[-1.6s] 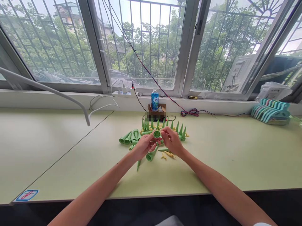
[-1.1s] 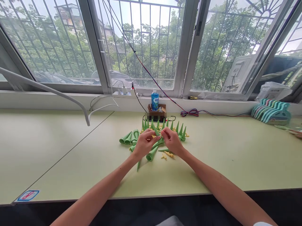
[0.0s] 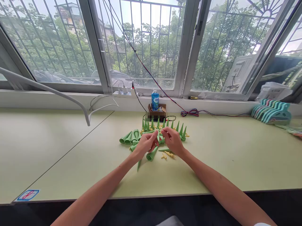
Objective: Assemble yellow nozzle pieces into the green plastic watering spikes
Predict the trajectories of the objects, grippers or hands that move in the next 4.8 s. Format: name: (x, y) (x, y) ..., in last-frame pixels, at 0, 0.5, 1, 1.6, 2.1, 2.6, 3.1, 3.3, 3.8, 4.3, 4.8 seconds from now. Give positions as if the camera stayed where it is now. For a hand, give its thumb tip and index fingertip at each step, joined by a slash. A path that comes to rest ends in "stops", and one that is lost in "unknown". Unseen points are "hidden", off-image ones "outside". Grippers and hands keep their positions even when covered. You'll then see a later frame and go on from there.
left hand: (158, 131)/(160, 142) (163, 140)/(155, 144) (159, 138)/(160, 134) (159, 134)/(158, 139) (161, 137)/(157, 139) (159, 137)/(161, 134) (160, 134)/(159, 143) (161, 137)/(156, 143) (158, 137)/(161, 135) (157, 131)/(155, 141) (160, 137)/(158, 139)

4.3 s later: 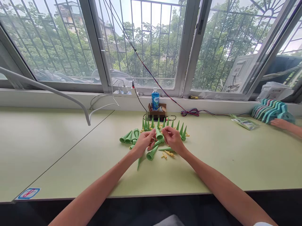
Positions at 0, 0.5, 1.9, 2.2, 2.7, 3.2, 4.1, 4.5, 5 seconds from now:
left hand: (157, 130)/(155, 140) (161, 137)/(158, 138) (161, 136)/(158, 134) (158, 131)/(157, 136) (159, 134)/(156, 141) (161, 137)/(162, 134) (163, 139)/(160, 141) (160, 136)/(159, 134) (159, 132)/(158, 139)

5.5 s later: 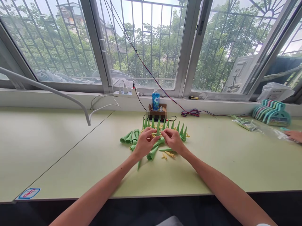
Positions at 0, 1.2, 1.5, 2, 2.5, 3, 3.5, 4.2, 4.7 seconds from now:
left hand: (161, 136)/(159, 134) (162, 138)/(159, 139) (160, 136)/(158, 135) (159, 131)/(158, 141) (161, 137)/(161, 135) (159, 132)/(160, 141) (162, 138)/(159, 138) (159, 131)/(159, 140) (161, 137)/(159, 137)

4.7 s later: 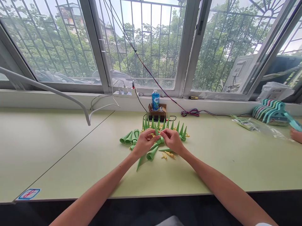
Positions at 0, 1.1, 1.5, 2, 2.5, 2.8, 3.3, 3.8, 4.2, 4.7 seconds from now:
green plastic watering spike with yellow nozzle: (157, 132) (159, 134) (160, 132) (159, 135) (158, 135) (159, 134) (161, 131) (159, 132) (161, 132) (160, 137)
left hand: (161, 137)/(158, 137) (161, 136)/(158, 142) (161, 137)/(161, 135) (157, 130)/(159, 140) (161, 136)/(159, 140) (160, 137)/(162, 135) (159, 133)/(159, 139) (162, 139)/(159, 141) (159, 135)/(159, 133) (159, 134)/(159, 139)
right hand: (161, 132)/(161, 137) (163, 130)/(163, 135) (163, 129)/(165, 136) (163, 129)/(163, 134) (161, 132)/(162, 137) (161, 131)/(163, 138) (165, 128)/(166, 133) (163, 129)/(164, 136) (164, 128)/(165, 134) (162, 132)/(163, 136)

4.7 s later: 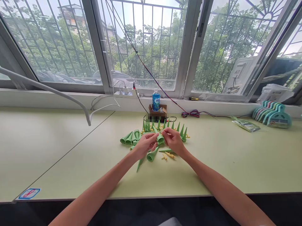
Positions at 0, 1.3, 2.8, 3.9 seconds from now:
green plastic watering spike with yellow nozzle: (160, 138) (159, 134) (157, 131) (161, 133)

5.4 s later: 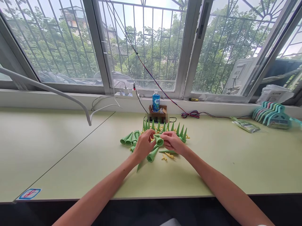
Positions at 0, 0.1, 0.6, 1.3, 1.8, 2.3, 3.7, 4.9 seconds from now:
green plastic watering spike with yellow nozzle: (159, 141) (158, 143) (155, 142) (156, 139) (157, 137) (160, 139) (161, 133) (159, 136)
left hand: (154, 140)/(156, 136) (154, 140)/(153, 137) (158, 134)/(151, 137) (156, 130)/(151, 145) (157, 130)/(155, 146) (162, 137)/(158, 146) (158, 133)/(157, 136) (160, 139)/(162, 137)
right hand: (161, 136)/(163, 140) (160, 137)/(162, 141) (158, 138)/(161, 144) (159, 137)/(162, 143) (160, 136)/(162, 141) (162, 133)/(164, 139) (164, 129)/(166, 135) (161, 133)/(163, 139)

